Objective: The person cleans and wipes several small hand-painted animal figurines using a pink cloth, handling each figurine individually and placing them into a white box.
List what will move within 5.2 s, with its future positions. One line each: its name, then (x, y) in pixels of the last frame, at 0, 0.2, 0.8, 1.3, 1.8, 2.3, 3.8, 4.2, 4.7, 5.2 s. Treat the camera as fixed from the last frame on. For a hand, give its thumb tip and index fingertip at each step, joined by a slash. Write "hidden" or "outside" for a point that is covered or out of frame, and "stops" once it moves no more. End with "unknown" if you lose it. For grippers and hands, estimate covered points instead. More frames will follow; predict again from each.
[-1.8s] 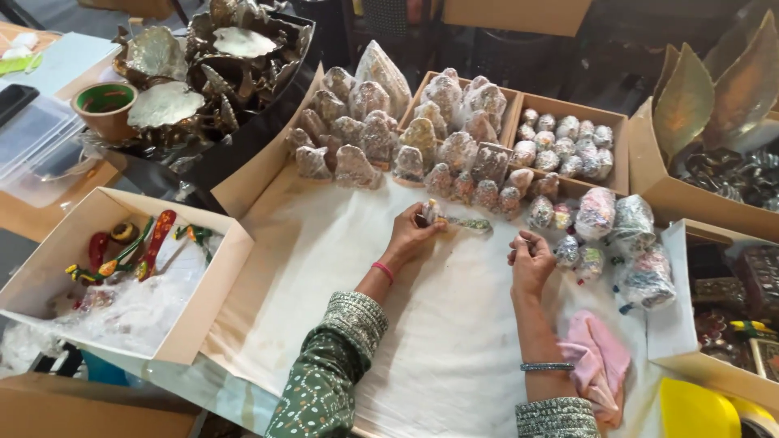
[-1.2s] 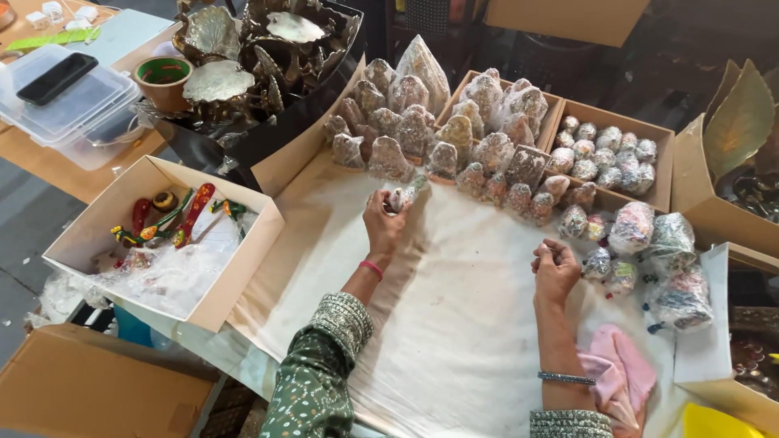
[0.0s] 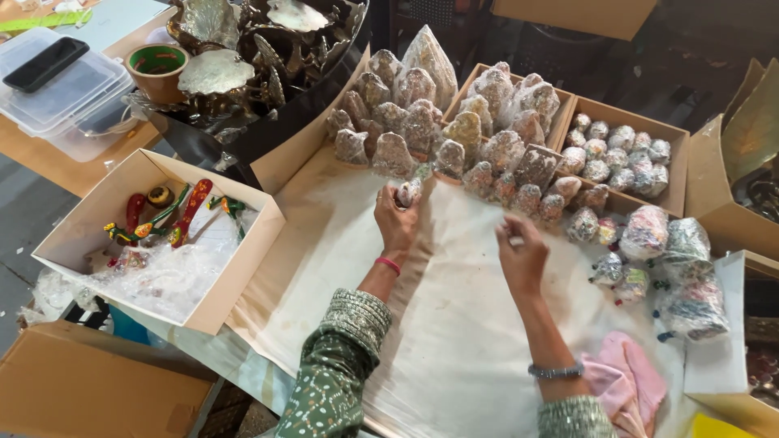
pink cloth: (624, 381) (624, 381) (624, 381) (624, 381) (624, 381) (624, 381) (506, 278) (424, 298) (526, 341) (525, 311)
left hand: (421, 195)/(402, 197) (420, 193)/(400, 194) (420, 195)/(403, 195) (426, 196)/(397, 180) (408, 225)/(391, 204) outside/(417, 401) (314, 351)/(313, 328) (307, 345)/(305, 321) (146, 308)/(129, 285) (212, 290)/(205, 288)
right hand: (499, 228)/(507, 217) (463, 182)/(479, 158) (459, 158)/(457, 142) (461, 162)/(457, 137) (498, 261)/(501, 239) (433, 397)/(423, 353) (497, 245)/(527, 224) (393, 311)/(382, 293) (501, 313)/(500, 283) (500, 316)/(506, 284)

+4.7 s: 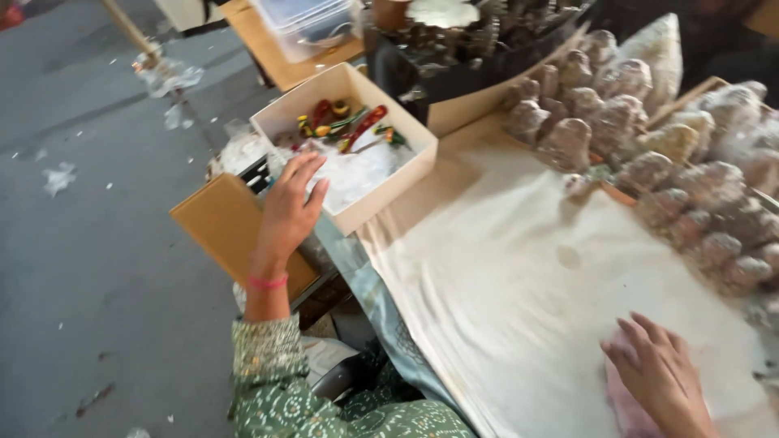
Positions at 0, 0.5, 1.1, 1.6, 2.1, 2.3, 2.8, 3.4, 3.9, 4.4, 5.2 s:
pink cloth: (633, 389) (644, 362) (654, 376) (657, 386) (660, 393) (652, 393) (648, 377) (648, 377) (648, 377) (648, 377) (652, 391)
red painted peacock figurine: (360, 128) (360, 128) (360, 128) (360, 128) (360, 128) (360, 128) (360, 128) (360, 128) (360, 128) (369, 130) (597, 280)
piece of clear bubble wrap: (343, 174) (343, 174) (347, 176) (331, 174) (380, 96) (472, 130) (556, 287) (401, 202) (348, 189) (356, 178) (356, 178)
left hand: (324, 181)/(321, 159) (354, 197)/(347, 193) (353, 156)/(354, 149) (347, 139)/(336, 130) (339, 107)/(343, 112) (426, 168)/(434, 156) (514, 275)/(519, 272) (395, 214)/(410, 184) (365, 185)/(358, 179) (352, 134)/(353, 132) (592, 273)/(598, 277)
right hand: (610, 350)/(624, 321) (605, 354)/(629, 326) (608, 360)/(628, 332) (608, 360)/(626, 334) (607, 364)/(627, 337) (599, 362)/(628, 334) (557, 307)/(562, 290) (492, 300)/(494, 264) (538, 307)/(540, 291) (529, 304)/(529, 293) (621, 378)/(642, 357)

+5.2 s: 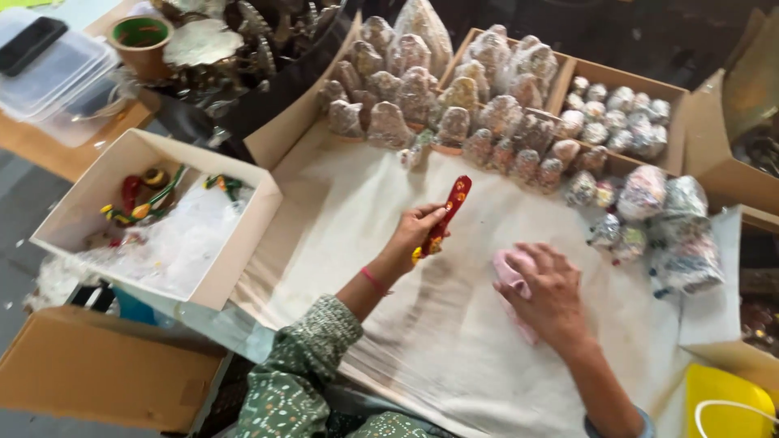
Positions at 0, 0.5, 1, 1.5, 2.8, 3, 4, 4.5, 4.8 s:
pink cloth: (517, 282) (543, 264) (504, 236) (507, 241) (544, 234) (521, 221) (545, 235) (519, 228) (484, 251)
red painted peacock figurine: (444, 217) (499, 224) (508, 241) (509, 238) (524, 231) (511, 230) (499, 221) (488, 221) (485, 217)
left hand: (443, 210)/(450, 210) (490, 250)/(498, 217) (495, 256)/(490, 218) (493, 252)/(485, 216) (497, 252)/(510, 243) (498, 249)/(510, 243) (485, 229)/(491, 222) (487, 234)/(484, 228) (478, 226)/(477, 222)
right hand: (498, 283)/(503, 258) (547, 286)/(551, 257) (514, 258)/(507, 229) (516, 265)/(507, 240) (534, 232)/(533, 233) (519, 235)/(525, 221) (536, 233)/(538, 238) (511, 242)/(516, 218) (486, 264)/(482, 247)

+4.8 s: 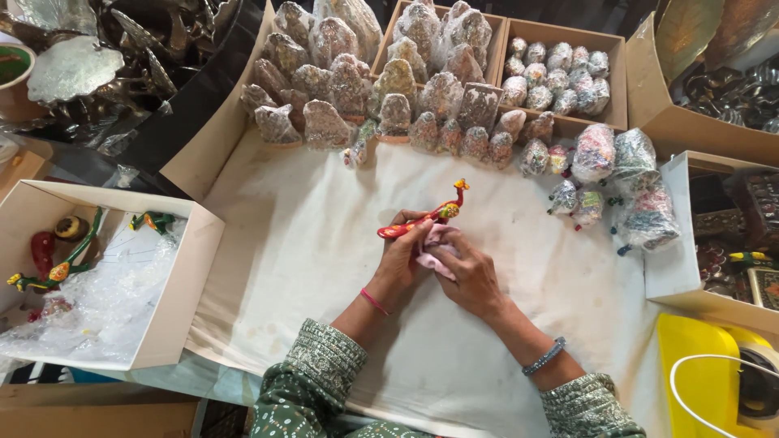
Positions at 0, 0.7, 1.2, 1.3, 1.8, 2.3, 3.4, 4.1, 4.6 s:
pink cloth: (436, 251) (481, 241) (482, 238) (481, 239) (489, 229) (479, 228) (471, 222) (471, 203) (466, 217)
red painted peacock figurine: (428, 219) (452, 234) (459, 234) (456, 230) (448, 226) (442, 216) (434, 213) (436, 241) (435, 248)
left hand: (427, 221)/(425, 217) (441, 230)/(451, 232) (460, 243)/(454, 231) (457, 238)/(449, 227) (443, 223)/(439, 212) (432, 216)/(433, 214) (432, 214)/(432, 197) (426, 208)/(453, 224) (436, 213)/(455, 232)
right hand: (441, 261)/(433, 245) (482, 243)/(474, 235) (482, 218)/(476, 222) (483, 218)/(479, 223) (484, 225)/(491, 210) (478, 223)/(482, 223) (459, 236)/(471, 218) (473, 231)/(467, 201) (468, 238)/(461, 216)

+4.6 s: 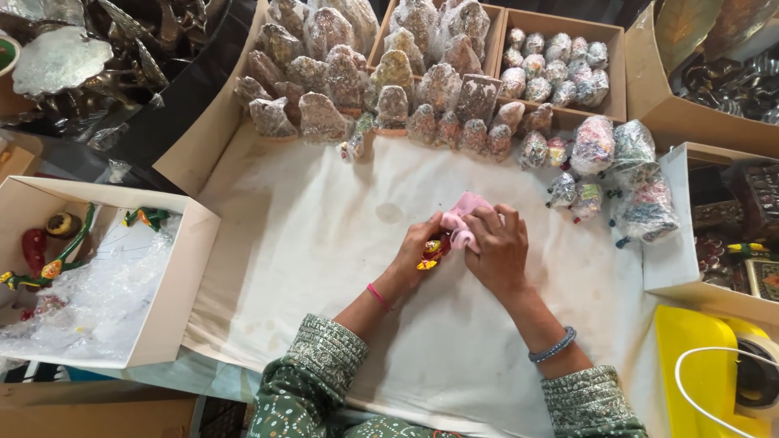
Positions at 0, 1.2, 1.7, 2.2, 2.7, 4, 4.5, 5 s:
pink cloth: (466, 218) (500, 219) (471, 232) (472, 214) (487, 204) (496, 232) (485, 228) (478, 211)
red painted peacock figurine: (435, 248) (456, 209) (465, 219) (460, 226) (453, 226) (483, 223) (465, 207) (459, 213)
left hand: (436, 212)/(455, 232) (435, 213)/(442, 210) (451, 229)/(450, 228) (456, 237)/(451, 221) (455, 237)/(449, 221) (468, 249)/(475, 227) (440, 232)/(447, 203) (430, 231)/(444, 204)
right hand: (468, 238)/(461, 216) (495, 215)/(501, 209) (471, 239)/(470, 228) (473, 231)/(473, 205) (479, 231)/(475, 209) (485, 231)/(488, 228) (465, 231)/(477, 221) (459, 231)/(466, 207)

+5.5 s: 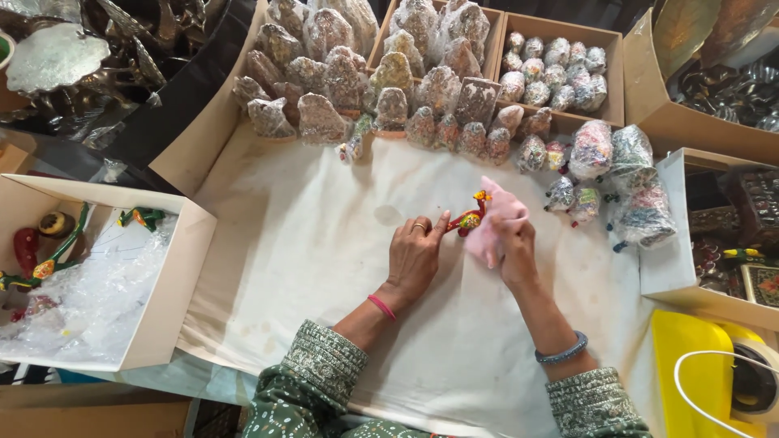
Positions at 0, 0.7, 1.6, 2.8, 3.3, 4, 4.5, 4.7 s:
pink cloth: (498, 220) (487, 230) (477, 216) (477, 217) (459, 229) (460, 235) (453, 237) (482, 232)
red painted peacock figurine: (466, 219) (460, 230) (448, 231) (447, 229) (463, 217) (455, 217) (461, 216) (461, 217)
left hand: (432, 238)/(447, 212) (450, 243)/(447, 230) (447, 236)/(447, 224) (446, 235)/(447, 222) (444, 235)/(445, 229) (447, 232)/(446, 221) (443, 234)/(444, 231) (446, 233)/(448, 224)
right hand: (495, 217)/(496, 215) (479, 217)/(485, 215) (470, 235)/(471, 204) (466, 236)/(473, 215) (459, 252)/(457, 226) (468, 244)/(470, 224) (462, 251)/(451, 218) (481, 240)/(482, 221)

